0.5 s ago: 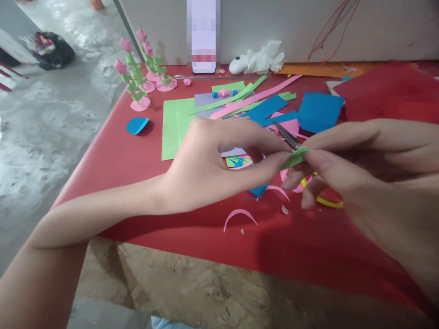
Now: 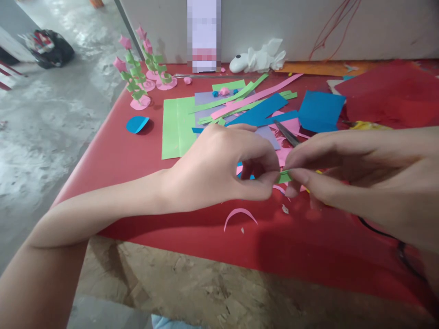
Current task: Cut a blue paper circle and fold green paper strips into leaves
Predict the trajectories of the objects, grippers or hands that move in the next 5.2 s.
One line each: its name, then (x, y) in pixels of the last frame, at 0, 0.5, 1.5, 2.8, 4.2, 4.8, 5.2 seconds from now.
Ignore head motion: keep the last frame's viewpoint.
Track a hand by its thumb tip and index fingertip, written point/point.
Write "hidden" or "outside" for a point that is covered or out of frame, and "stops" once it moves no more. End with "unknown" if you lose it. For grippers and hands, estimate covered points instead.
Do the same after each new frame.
folded green paper strip: (284, 176) (287, 172) (244, 201) (243, 204) hidden (235, 205) (233, 205)
left hand: (264, 174)/(265, 186) (269, 166)/(272, 192) (233, 194)/(240, 200) (242, 197)/(236, 200) (252, 197)/(227, 215) (236, 192)/(229, 196) (227, 197)/(224, 201)
right hand: (284, 171)/(279, 163) (289, 170)/(289, 165) (250, 196)/(251, 204) (249, 197)/(250, 201) (249, 203)/(256, 214) (242, 223)/(246, 221) (248, 204)/(249, 205)

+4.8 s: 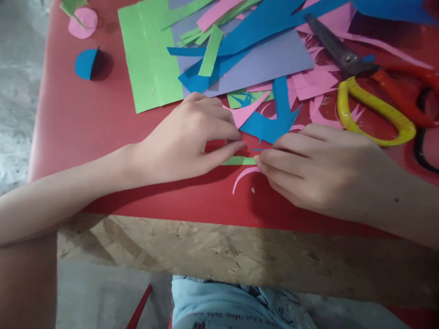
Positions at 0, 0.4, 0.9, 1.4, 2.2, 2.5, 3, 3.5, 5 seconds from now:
folded green paper strip: (243, 161) (240, 162) (243, 152) (240, 168) (249, 165) (247, 165) (244, 163) hidden (252, 162)
left hand: (243, 142)/(234, 151) (232, 152)/(228, 158) (251, 135)/(253, 161) (250, 163)/(250, 176) (244, 156)/(237, 173) (235, 159)/(237, 170) (237, 154)/(230, 161) (256, 159)/(222, 177) (246, 157)/(239, 166)
right hand: (253, 182)/(257, 178) (260, 158)/(261, 158) (272, 143)/(273, 149) (269, 153)/(273, 161) (260, 154)/(260, 160) (259, 158)/(260, 165) (254, 156)/(256, 164) (252, 163)/(256, 168) (268, 153)/(268, 157)

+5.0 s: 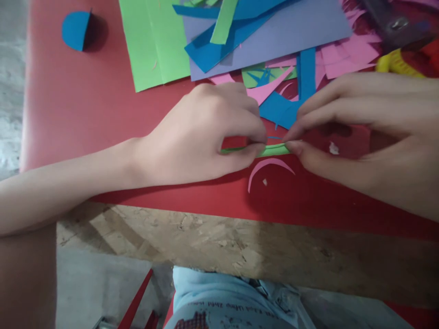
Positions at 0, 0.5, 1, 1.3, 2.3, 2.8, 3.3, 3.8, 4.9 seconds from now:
folded green paper strip: (269, 150) (284, 158) (290, 151) (291, 148) (315, 58) (333, 102) (303, 131) (280, 148) (270, 143)
left hand: (263, 143)/(252, 154) (302, 127)/(301, 147) (263, 147)/(273, 162) (271, 137)/(268, 155) unknown
right hand: (290, 140)/(288, 144) (321, 103)/(314, 113) (312, 135)/(311, 144) (287, 140)/(294, 141) (398, 59)/(382, 69) (369, 87)/(363, 100) (316, 120)/(317, 129) (285, 137)/(285, 144) (278, 134)/(281, 142)

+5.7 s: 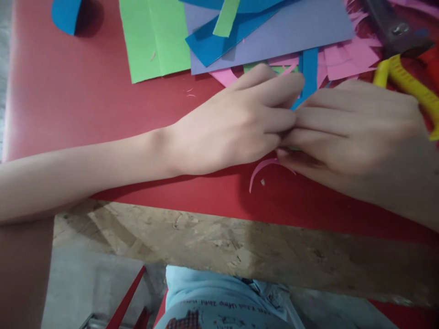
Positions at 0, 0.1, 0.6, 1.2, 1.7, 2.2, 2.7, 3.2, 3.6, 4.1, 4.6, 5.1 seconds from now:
folded green paper strip: (291, 148) (285, 147) (260, 143) (262, 150) (266, 154) (265, 155) (264, 155) (261, 156) (258, 156) (255, 157) (252, 157) (259, 155)
left hand: (296, 131)/(247, 157) (298, 126)/(254, 157) (255, 128)/(245, 142) (242, 138)/(243, 148) (250, 142)/(246, 150) (253, 140)/(250, 150) (256, 145)/(243, 148) (291, 144)/(245, 167) (279, 158)/(242, 163) (243, 145)/(232, 150) (244, 146)/(236, 152) (250, 148)/(244, 157)
right hand: (285, 134)/(287, 151) (292, 135)/(294, 157) (282, 151)/(289, 162) (282, 145)/(284, 159) (281, 141)/(278, 152) (281, 144)/(275, 151) (275, 142)/(271, 152) (291, 139)/(279, 164) (297, 175)/(288, 186) (281, 169)/(283, 166) (275, 143)/(262, 152) (277, 143)/(272, 151)

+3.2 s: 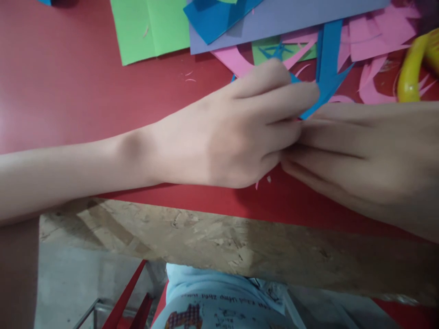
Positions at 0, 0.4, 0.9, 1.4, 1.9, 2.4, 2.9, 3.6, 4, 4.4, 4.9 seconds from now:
folded green paper strip: (268, 150) (265, 150) (261, 151) (258, 151) (267, 149) (263, 152) (260, 151) (285, 156) (274, 155) (264, 154) (316, 104)
left hand: (308, 135)/(249, 162) (293, 152)/(246, 157) (249, 137)/(236, 143) (249, 139)/(240, 145) (256, 141)/(249, 151) (252, 139)/(239, 151) (248, 139)/(240, 151) (329, 155)/(219, 147) unknown
right hand: (305, 130)/(286, 159) (310, 171)/(296, 182) (292, 164)/(290, 161) (285, 136)/(269, 146) (288, 135)/(281, 145) (286, 138)/(273, 148) (274, 143)/(266, 148) (267, 140)/(269, 152) (266, 154)/(278, 172) (278, 150)/(264, 159) unknown

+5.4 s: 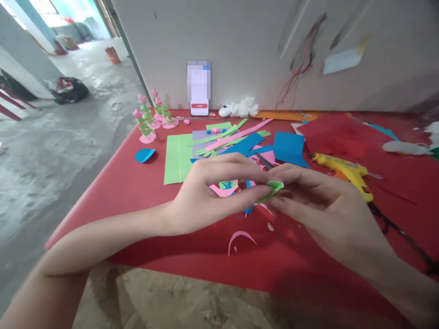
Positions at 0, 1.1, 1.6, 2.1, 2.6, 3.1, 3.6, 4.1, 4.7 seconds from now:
folded green paper strip: (272, 189) (279, 205) (275, 190) (265, 187) (267, 190) (270, 193) (272, 186) (278, 177) (277, 179)
left hand: (272, 192)/(274, 195) (267, 188)/(265, 199) (265, 183)/(261, 187) (266, 191)/(262, 190) (262, 192)/(263, 202) (262, 195)/(264, 204) (262, 189)/(271, 194) (270, 194)/(277, 196) (264, 186)/(280, 193)
right hand: (261, 196)/(267, 191) (269, 196)/(259, 192) (275, 196)/(265, 191) (287, 183)/(278, 185) (270, 193)/(269, 190) (270, 194)/(276, 201) (277, 192)/(279, 183) (282, 180)/(283, 174) (282, 183)/(281, 173)

